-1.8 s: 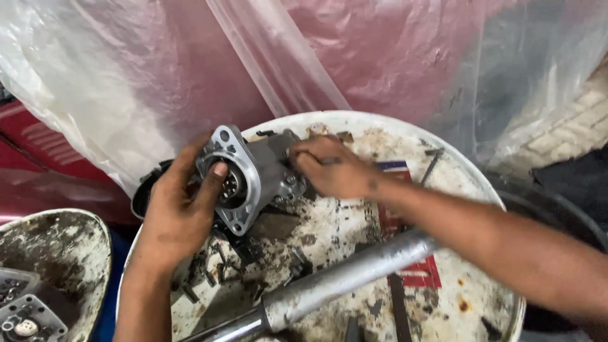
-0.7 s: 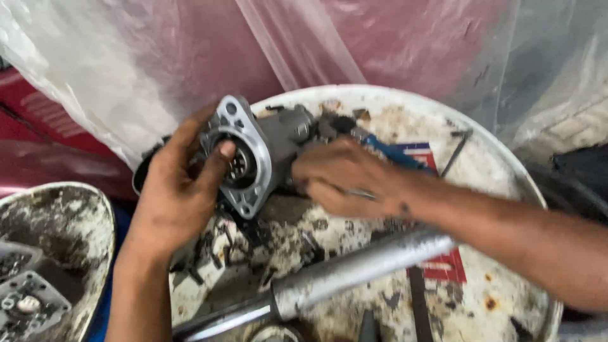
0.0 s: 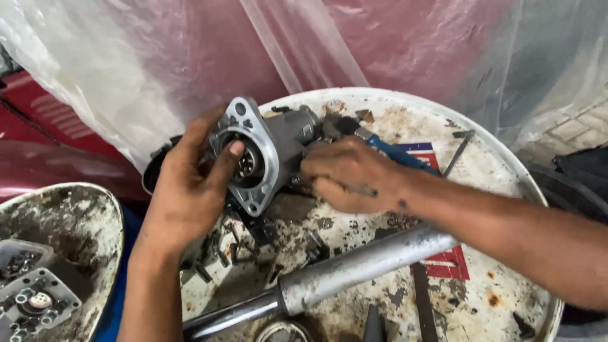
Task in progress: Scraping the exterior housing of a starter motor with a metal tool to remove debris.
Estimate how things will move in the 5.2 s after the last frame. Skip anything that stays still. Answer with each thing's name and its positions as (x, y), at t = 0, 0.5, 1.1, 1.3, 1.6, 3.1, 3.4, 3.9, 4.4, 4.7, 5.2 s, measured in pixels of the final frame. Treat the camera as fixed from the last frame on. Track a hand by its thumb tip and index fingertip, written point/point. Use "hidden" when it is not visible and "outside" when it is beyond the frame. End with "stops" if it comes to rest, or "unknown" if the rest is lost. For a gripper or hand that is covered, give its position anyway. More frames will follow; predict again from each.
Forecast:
grey starter motor: (269, 150) (266, 150) (264, 152) (265, 149) (267, 149) (272, 151) (273, 153) (276, 150) (280, 163) (284, 165) (292, 162)
thin metal scraping tool: (357, 189) (365, 189) (362, 184) (361, 176) (372, 181) (372, 141) (380, 135) (374, 133) (354, 182) (375, 154) (356, 127)
left hand: (241, 147)/(236, 107) (237, 145)/(232, 107) (238, 150)/(233, 114) (239, 145)/(233, 109) (241, 145)/(235, 107) (242, 148)/(233, 109) (243, 150)/(236, 111) (240, 152)/(236, 112) (263, 181)/(253, 126) (265, 181)/(260, 134) (321, 215)/(216, 141)
right hand: (320, 171)/(316, 190) (323, 167)/(315, 187) (317, 169)/(317, 187) (318, 163)/(322, 183) (324, 165)/(310, 180) (335, 139)/(306, 148) (335, 126)/(336, 154) (325, 144)/(315, 158) (319, 182)/(331, 193) (334, 149)/(340, 168) (333, 133)/(324, 117)

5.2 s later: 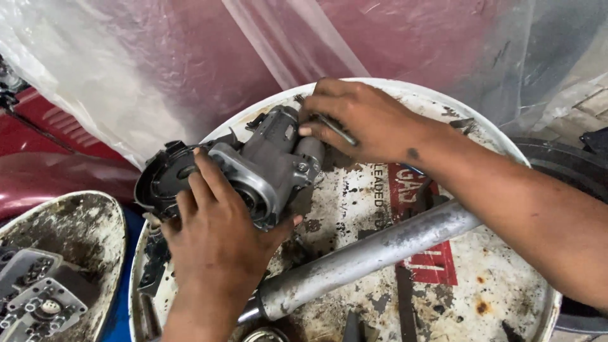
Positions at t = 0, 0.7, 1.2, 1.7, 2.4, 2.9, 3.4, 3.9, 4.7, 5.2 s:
grey starter motor: (271, 169) (270, 156) (234, 141) (275, 144) (292, 169) (299, 181) (304, 191) (298, 188) (286, 193) (285, 202)
thin metal scraping tool: (334, 129) (297, 119) (278, 69) (332, 89) hidden hidden hidden (345, 115) (302, 203) (299, 139)
left hand: (306, 220)/(193, 153) (298, 209)/(201, 132) (261, 185)/(102, 114) (277, 168)/(192, 126) (301, 193)/(217, 130) (297, 211)/(257, 173) (282, 194)/(245, 175) (274, 194)/(241, 166) (254, 183)/(250, 178) (252, 185)/(250, 175)
right hand: (310, 137)/(301, 120) (321, 186)/(299, 139) (307, 164)/(278, 106) (361, 162)/(318, 106) (355, 155)/(327, 133) (359, 174)/(324, 145) (362, 181)/(325, 154) (358, 181)/(314, 125) (274, 228)/(313, 236) (290, 174)/(304, 188)

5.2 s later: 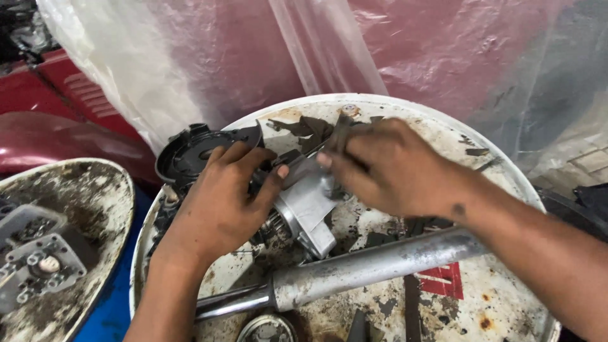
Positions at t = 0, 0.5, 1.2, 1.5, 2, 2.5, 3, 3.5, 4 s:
grey starter motor: (309, 195) (308, 190) (307, 189) (305, 192) (305, 190) (319, 182) (319, 183) (319, 189) (322, 157)
thin metal scraping tool: (340, 135) hidden hidden hidden hidden (388, 76) (377, 108) (331, 123) (359, 89)
left hand: (283, 172)/(278, 165) (285, 171)/(278, 172) (286, 173)/(277, 171) (284, 174)/(276, 176) (285, 174)/(279, 166) (301, 213)/(280, 159) (284, 243)/(277, 160) (265, 237)/(267, 167) (264, 220)/(248, 135)
right hand: (328, 165)/(335, 182) (309, 197)/(312, 210) (304, 208)/(324, 216) (305, 198)/(303, 202) (306, 198)/(300, 199) (376, 90)/(361, 87) (370, 178)/(340, 142) (370, 188)/(343, 153) (381, 145)/(348, 117)

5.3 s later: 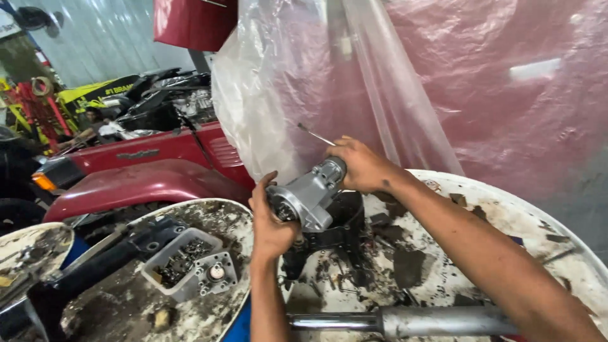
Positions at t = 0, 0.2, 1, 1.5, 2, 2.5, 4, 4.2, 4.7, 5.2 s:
grey starter motor: (308, 195) (313, 198) (323, 200) (329, 198) (324, 200) stops
thin metal scraping tool: (320, 137) (322, 143) (350, 152) (481, 279) (465, 248) (434, 207) (427, 248) (427, 241) (409, 281) (483, 230)
long silver shock absorber: (423, 321) (423, 321) (423, 321) (403, 322) (396, 291) (398, 265) (395, 249) (399, 245) (394, 255) (394, 265)
left hand: (298, 223)/(276, 172) (299, 224)/(283, 177) (304, 234)/(301, 182) (350, 206)/(329, 184) (416, 244)/(416, 254) (407, 300)/(385, 281) (409, 279)/(390, 269) (413, 275)/(391, 267) (393, 283)/(385, 283) (399, 276)/(374, 283)
right hand: (341, 184)/(324, 160) (344, 190)/(328, 167) (371, 204)/(352, 173) (493, 341)/(472, 308) (487, 280)/(467, 273) (452, 248)/(435, 237) (404, 278)/(418, 260) (426, 264)/(420, 263) (399, 306)/(405, 307) (460, 215)/(430, 213)

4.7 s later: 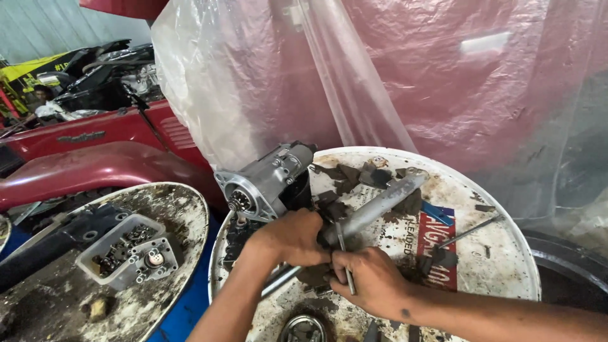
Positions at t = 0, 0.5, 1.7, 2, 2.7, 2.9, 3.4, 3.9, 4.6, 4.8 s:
thin metal scraping tool: (345, 256) (404, 204) (404, 204) (403, 205) (387, 233) (404, 206) (400, 207) (395, 208) (392, 218) (395, 207)
left hand: (323, 260)/(314, 260) (333, 252)/(309, 261) (339, 255)/(330, 251) (342, 256)/(327, 251) (339, 256)/(326, 250) (340, 258)/(327, 252) (339, 256)/(324, 253) (343, 259)/(331, 251) (337, 264)/(333, 253) (338, 263)/(336, 248)
right hand: (335, 281)/(339, 281) (381, 191)/(360, 190) (375, 209)/(374, 208) (375, 208)/(374, 208) (353, 235)/(341, 227) (372, 207)/(376, 211) (350, 242)/(348, 243) (364, 210)/(367, 212) (361, 219)/(363, 223) (366, 210)/(371, 214)

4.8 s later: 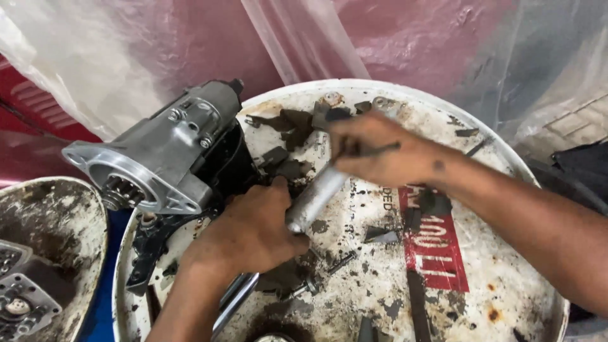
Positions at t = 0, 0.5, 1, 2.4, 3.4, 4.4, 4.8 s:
thin metal scraping tool: (371, 151) (346, 223) (362, 199) (367, 170) (363, 237) (377, 178) (376, 171)
long silver shock absorber: (304, 213) (302, 214) (298, 218) (299, 217) (301, 213) (308, 197) (320, 215)
left hand: (304, 250)/(297, 228) (306, 249)/(305, 240) (302, 251)/(287, 231) (292, 256)/(275, 241) (308, 263)/(279, 252) (290, 233)/(272, 240) (323, 240)/(295, 256)
right hand: (331, 163)/(338, 169) (297, 230)/(306, 235) (313, 212)/(313, 211) (332, 185)/(330, 201) (314, 248)/(328, 258) (331, 179)/(342, 187) (333, 173)/(348, 182)

